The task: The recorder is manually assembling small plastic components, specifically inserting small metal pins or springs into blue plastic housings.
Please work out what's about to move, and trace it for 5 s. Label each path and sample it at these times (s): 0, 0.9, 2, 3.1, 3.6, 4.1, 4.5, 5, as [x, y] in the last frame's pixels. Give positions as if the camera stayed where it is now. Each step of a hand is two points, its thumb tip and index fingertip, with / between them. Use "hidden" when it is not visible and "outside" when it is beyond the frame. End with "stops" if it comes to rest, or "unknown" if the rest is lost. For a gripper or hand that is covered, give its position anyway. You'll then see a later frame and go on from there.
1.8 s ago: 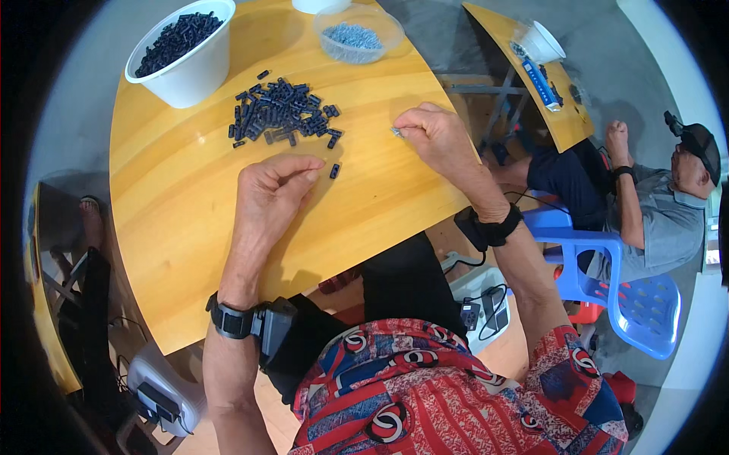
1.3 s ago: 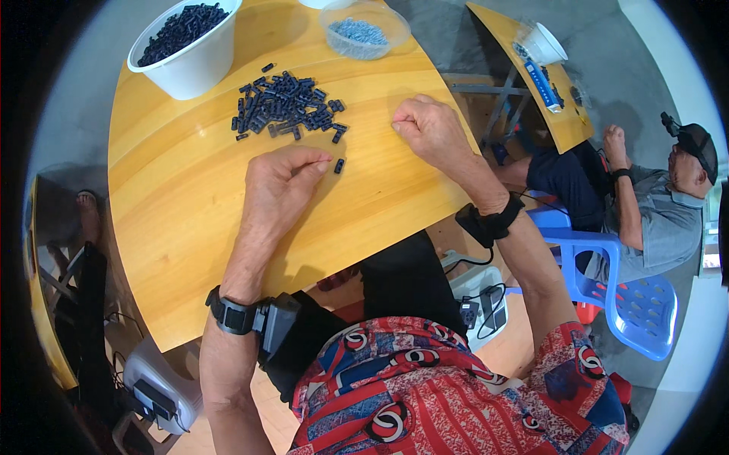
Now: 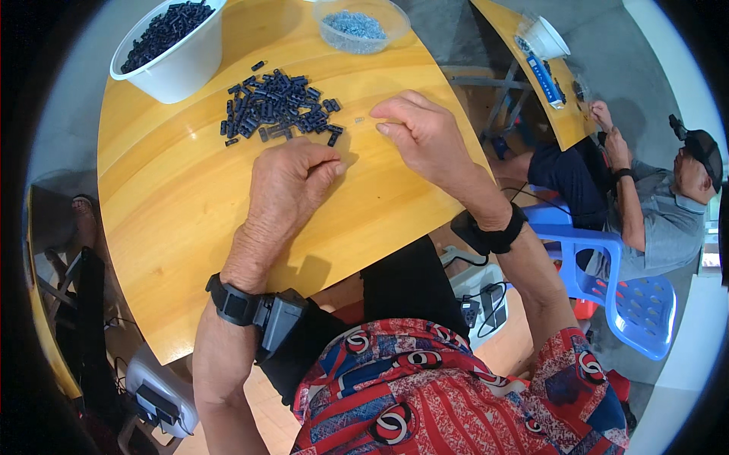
dark blue plastic housing: hidden [339, 174] [328, 143] [330, 153] [341, 154] [343, 160] [349, 167] [350, 169]
small metal pin: [359, 119] [349, 127] hidden [335, 158] [344, 156] [349, 160] [353, 167] hidden
left hand: [334, 171]/[329, 159] [333, 182]/[328, 172] [320, 150]/[328, 141] [315, 148]/[321, 138] [324, 156]/[329, 144] [329, 164]/[333, 154] [335, 167]/[339, 158] [338, 168]/[341, 165]
right hand: [387, 127]/[383, 120] [356, 127]/[360, 122] [363, 166]/[362, 163] [343, 166]/[339, 155] [347, 166]/[348, 156] [357, 169]/[354, 162] stops

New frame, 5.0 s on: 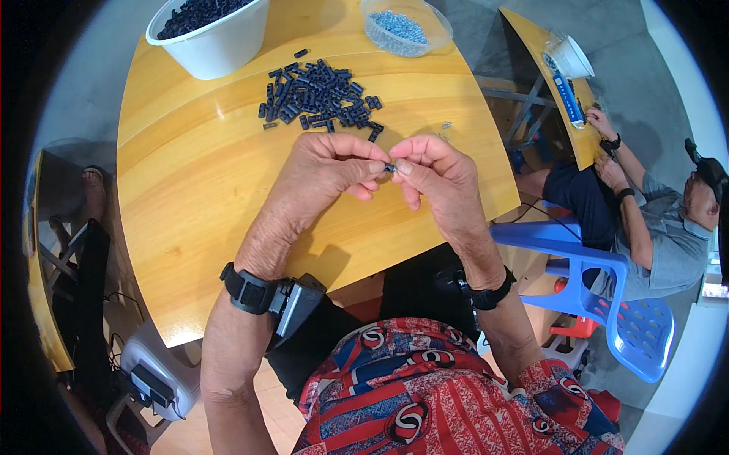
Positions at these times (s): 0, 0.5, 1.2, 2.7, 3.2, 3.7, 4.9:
dark blue plastic housing: [390, 167] [391, 169] [391, 174] [375, 148] [370, 143] [289, 81] [333, 97]
left hand: [378, 165]/[381, 162] [386, 173]/[389, 169] [387, 177]/[387, 173] [373, 154]/[377, 148] [361, 149]/[365, 148] [287, 91]/[292, 85] [325, 108]/[331, 101]
right hand: [400, 166]/[393, 158] [403, 163]/[392, 153] [401, 167]/[389, 154] [396, 158]/[389, 153] [408, 153]/[402, 149] [384, 121]/[380, 119] [409, 102]/[404, 98]

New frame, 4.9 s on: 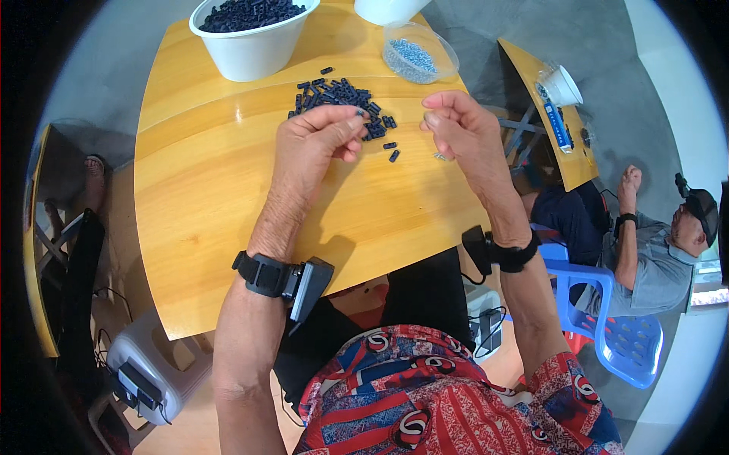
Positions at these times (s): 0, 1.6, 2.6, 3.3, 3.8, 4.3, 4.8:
dark blue plastic housing: [360, 113] [402, 155] [395, 153] [395, 153] [399, 158] [400, 162] [397, 167]
left hand: [353, 121]/[358, 116] [394, 163]/[399, 164] [390, 157]/[397, 153] [388, 159]/[394, 156] [396, 164]/[398, 164] [396, 169]/[395, 169] [390, 175]/[395, 173]
right hand: [425, 123]/[420, 119] [407, 148]/[403, 144] [399, 150]/[395, 146] [403, 149]/[394, 147] [405, 154]/[396, 153] [402, 180]/[411, 159] [393, 190]/[407, 176]

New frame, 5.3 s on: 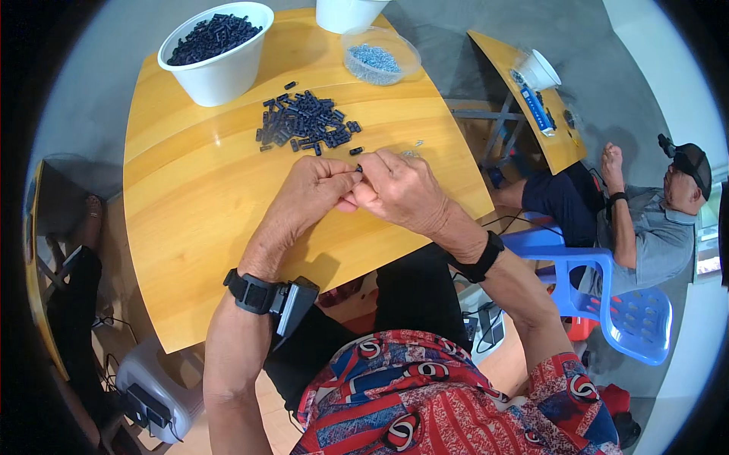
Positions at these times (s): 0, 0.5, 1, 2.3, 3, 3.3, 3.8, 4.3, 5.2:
dark blue plastic housing: hidden hidden hidden [362, 164] [362, 164] [362, 164] [373, 170] [379, 179] [366, 192]
left hand: [354, 179]/[362, 189] [348, 180]/[358, 188] [342, 178]/[354, 185] [298, 136]/[302, 131] [306, 150]/[307, 139] [318, 158]/[322, 143] [325, 164]/[326, 156] [316, 172]/[323, 143] [325, 156]/[327, 153]
right hand: [361, 183]/[377, 176] [358, 186]/[370, 183] [348, 200]/[367, 197] [486, 171]/[487, 163] [371, 152]/[361, 149] [367, 161]/[360, 152] [379, 177]/[372, 160] [380, 186]/[379, 169] [385, 195]/[388, 177]

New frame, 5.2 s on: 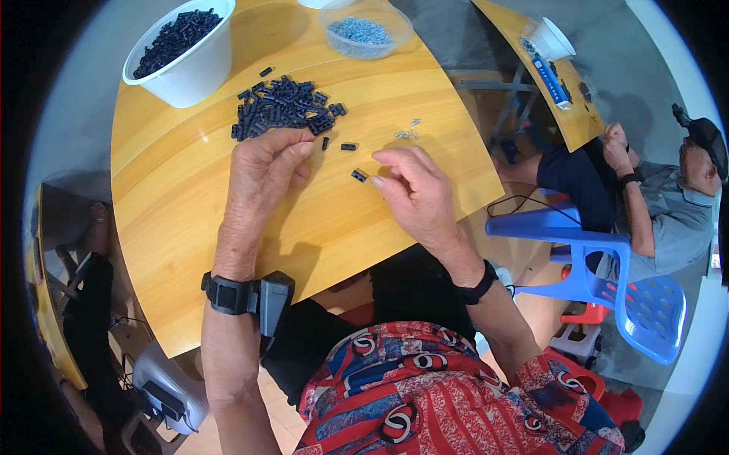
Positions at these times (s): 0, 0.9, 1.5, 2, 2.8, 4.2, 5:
dark blue plastic housing: hidden hidden [335, 154] [339, 158] [329, 149] [347, 163] [346, 164]
small metal pin: hidden hidden [381, 146] [359, 159] [347, 167] [352, 161] [365, 160]
left hand: [307, 145]/[310, 140] [310, 148]/[316, 142] [330, 154]/[338, 157] [333, 160]/[341, 155] [323, 152]/[335, 140] [340, 166]/[343, 157] [340, 172]/[344, 162]
right hand: [377, 183]/[379, 163] [397, 135]/[401, 135] [390, 136]/[383, 139] [368, 154]/[356, 154] [353, 159]/[348, 163] [359, 155]/[351, 156] [375, 154]/[360, 153]

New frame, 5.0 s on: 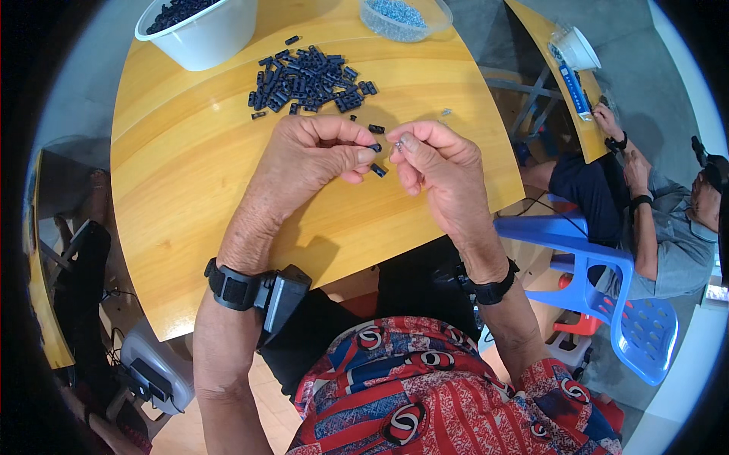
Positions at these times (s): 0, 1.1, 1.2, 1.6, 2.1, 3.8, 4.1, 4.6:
dark blue plastic housing: [375, 148] [379, 161] [379, 162] [376, 158] [378, 153] [344, 111] [339, 106] [339, 103]
left hand: [366, 156]/[370, 146] [371, 162]/[374, 156] [374, 162]/[377, 156] [370, 159]/[375, 154] [373, 160]/[378, 151] [337, 121]/[342, 113] [331, 113]/[336, 105] [328, 110]/[333, 105]
right hand: [406, 140]/[390, 138] [386, 151]/[376, 132] [383, 150]/[375, 131] [381, 149]/[375, 131] [376, 140]/[367, 133] [407, 143]/[403, 125] [382, 169]/[386, 158] [386, 126]/[387, 120]

